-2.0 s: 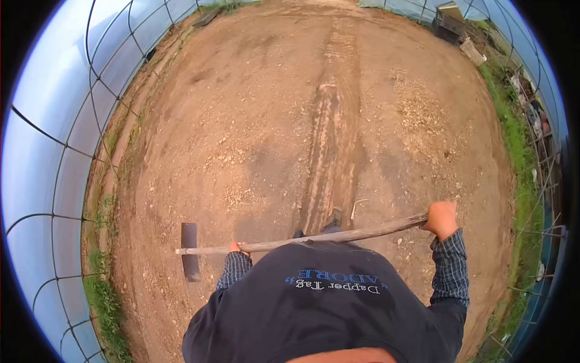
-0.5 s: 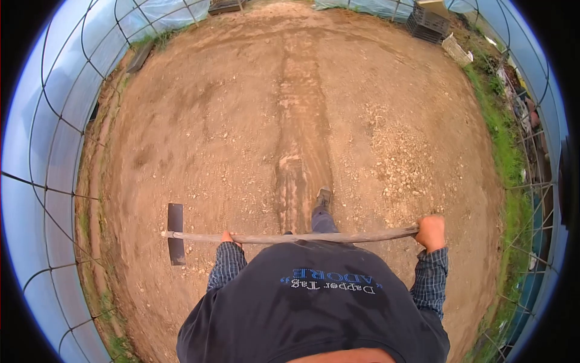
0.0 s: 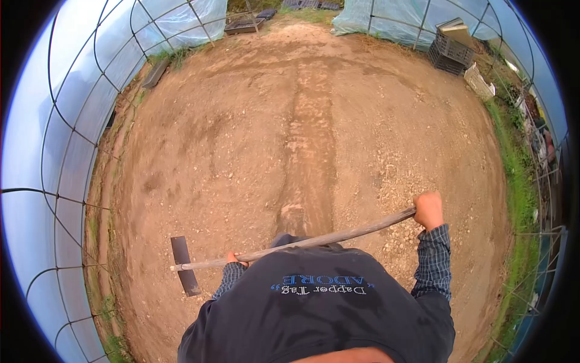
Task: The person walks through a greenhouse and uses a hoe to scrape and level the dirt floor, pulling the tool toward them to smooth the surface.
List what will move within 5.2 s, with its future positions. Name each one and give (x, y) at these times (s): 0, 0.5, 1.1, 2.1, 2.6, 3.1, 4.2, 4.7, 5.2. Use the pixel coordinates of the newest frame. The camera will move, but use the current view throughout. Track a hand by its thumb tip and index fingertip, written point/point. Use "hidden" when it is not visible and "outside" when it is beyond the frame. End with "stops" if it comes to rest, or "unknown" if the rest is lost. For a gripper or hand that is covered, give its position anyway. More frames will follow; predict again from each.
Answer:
wooden-handled hoe: (276, 250) (276, 179) (264, 109) (289, 59) (277, 46) hidden (286, 20) (302, 11) (294, 34)
left hand: (231, 250)/(233, 253) (235, 197)/(239, 197) (240, 125)/(246, 127) (247, 69)/(250, 69) (246, 62)/(249, 62) unknown
right hand: (420, 211)/(420, 209) (401, 129)/(401, 128) (391, 97)/(393, 98) outside outside unknown

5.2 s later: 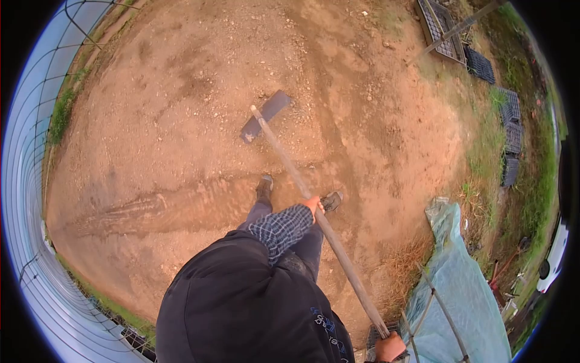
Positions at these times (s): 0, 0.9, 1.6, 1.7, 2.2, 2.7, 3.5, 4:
wooden-handled hoe: (308, 196) (301, 131) (330, 153) (323, 148) (233, 150) (350, 204) (291, 197) (206, 183)
left hand: (320, 198)/(319, 201) (316, 127)/(315, 133) (354, 152)/(353, 157) (345, 145)/(345, 150) (248, 143)/(246, 148) (382, 211)/(380, 215) (317, 195)/(316, 199) (222, 176)/(222, 181)
right hand: (386, 334)/(390, 337) (446, 241)/(451, 241) (471, 264)/(479, 268) (472, 251)/(479, 252) (380, 225)/(385, 225) (486, 311)/(489, 311) (442, 284)/(449, 287) (324, 259)/(330, 261)

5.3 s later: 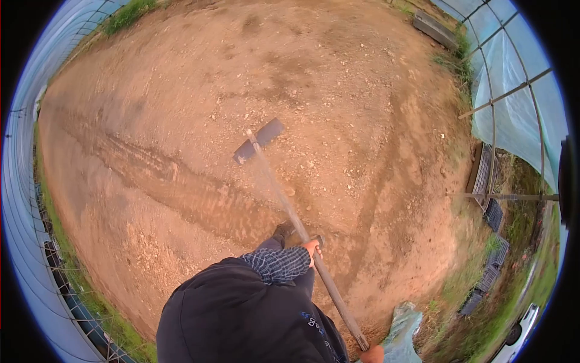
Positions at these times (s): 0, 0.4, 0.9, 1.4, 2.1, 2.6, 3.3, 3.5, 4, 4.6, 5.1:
wooden-handled hoe: (304, 236) (306, 206) (336, 214) (403, 241) (455, 209) (435, 124) (440, 94) (449, 97) (458, 98) (451, 57) (438, 40)
left hand: (319, 243)/(317, 246) (315, 214)/(313, 218) (346, 221)/(343, 223) (411, 256)/(409, 258) (461, 218)/(461, 221) (431, 137)/(433, 139) (433, 108)/(434, 109) (446, 108)/(447, 109) (464, 108)/(464, 109) (458, 67)/(459, 67) (441, 46)/(444, 48)
right hand: (358, 350)/(366, 350) (335, 323)/(341, 326) (359, 340)/(364, 343) (415, 355)/(418, 355) (492, 302)/(493, 301) (498, 212)/(499, 213) (503, 167)/(504, 170) (509, 170)/(511, 174) (523, 155)/(523, 158) (519, 99)/(521, 103) (500, 79)/(502, 84)

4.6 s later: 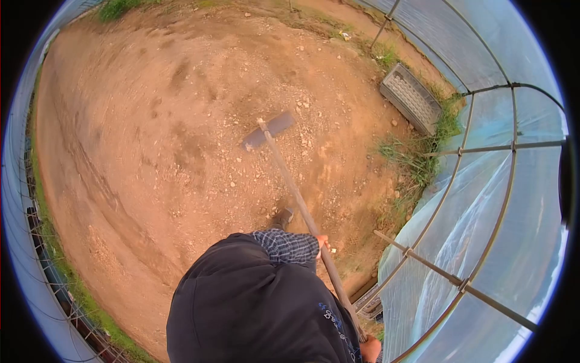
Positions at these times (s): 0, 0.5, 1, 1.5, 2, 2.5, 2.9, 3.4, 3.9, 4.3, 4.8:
wooden-handled hoe: (314, 230) (325, 184) (364, 170) (318, 115) (333, 133) (303, 105) (328, 94) (307, 82) (262, 100) (269, 112) (319, 127)
left hand: (327, 238)/(326, 240) (334, 189)/(334, 195) (390, 184)/(389, 186) (332, 117)/(334, 120) (354, 132)/(355, 134) (313, 103)/(315, 106) (344, 91)/(345, 93) (319, 79)/(320, 81) (269, 98)/(272, 99) (281, 106)/(284, 109) (339, 117)/(340, 118)
right hand: (358, 339)/(365, 339) (381, 287)/(384, 289) (452, 258)/(455, 255) (416, 179)/(418, 180) (442, 154)/(444, 154) (391, 125)/(394, 124) (412, 129)/(415, 128) (391, 101)/(394, 100) (341, 105)/(344, 103) (355, 114)/(360, 112) (413, 114)/(415, 111)

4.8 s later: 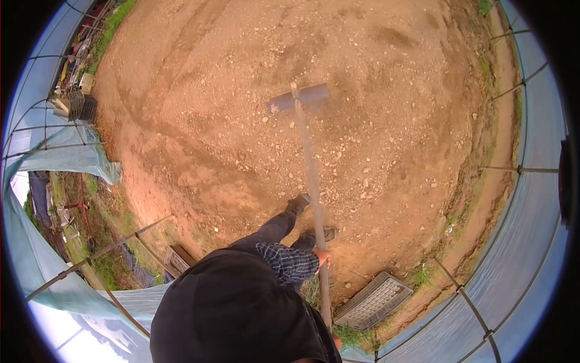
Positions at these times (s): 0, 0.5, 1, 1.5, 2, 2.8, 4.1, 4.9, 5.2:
wooden-handled hoe: (319, 231) (302, 215) (287, 244) (200, 142) (193, 208) (158, 103) (155, 75) (132, 56) (136, 49)
left hand: (329, 255)/(327, 257) (315, 226)/(315, 232) (302, 271)/(300, 273) (214, 150)/(211, 159) (201, 233)/(197, 235) (170, 113)/(164, 117) (156, 86)/(153, 88) (132, 73)/(131, 72) (131, 64)/(131, 63)
right hand: (323, 335)/(329, 335) (314, 320)/(322, 318) (301, 352)/(309, 352) (192, 249)/(206, 250) unknown

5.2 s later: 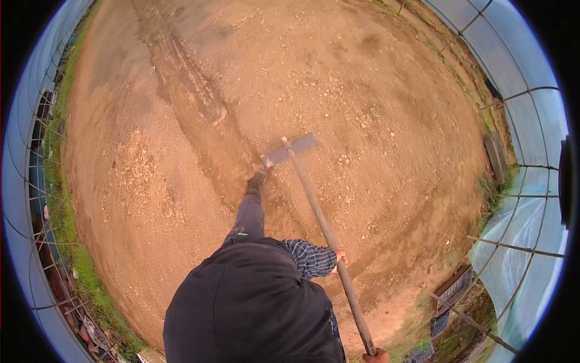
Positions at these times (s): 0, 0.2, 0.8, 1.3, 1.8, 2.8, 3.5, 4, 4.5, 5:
wooden-handled hoe: (330, 240) (303, 198) (230, 117) (222, 123) (202, 53) (218, 78) (244, 103) (252, 44) (233, 90) (234, 21)
left hand: (346, 256)/(344, 257) (320, 213)/(318, 216) (247, 129)/(245, 132) (235, 138)/(233, 139) (213, 65)/(211, 66) (224, 94)/(221, 94) (243, 119)/(240, 121) (257, 57)/(253, 56) (230, 103)/(227, 103) (242, 34)/(239, 34)
right hand: (366, 354)/(371, 352) (342, 322)/(347, 320) (248, 223)/(255, 226) (212, 223)/(219, 226) (185, 101)/(187, 102) (164, 159)/(166, 162) (166, 181)/(170, 188) (206, 101)/(208, 104) (161, 145)/(163, 155) (208, 60)/(211, 62)

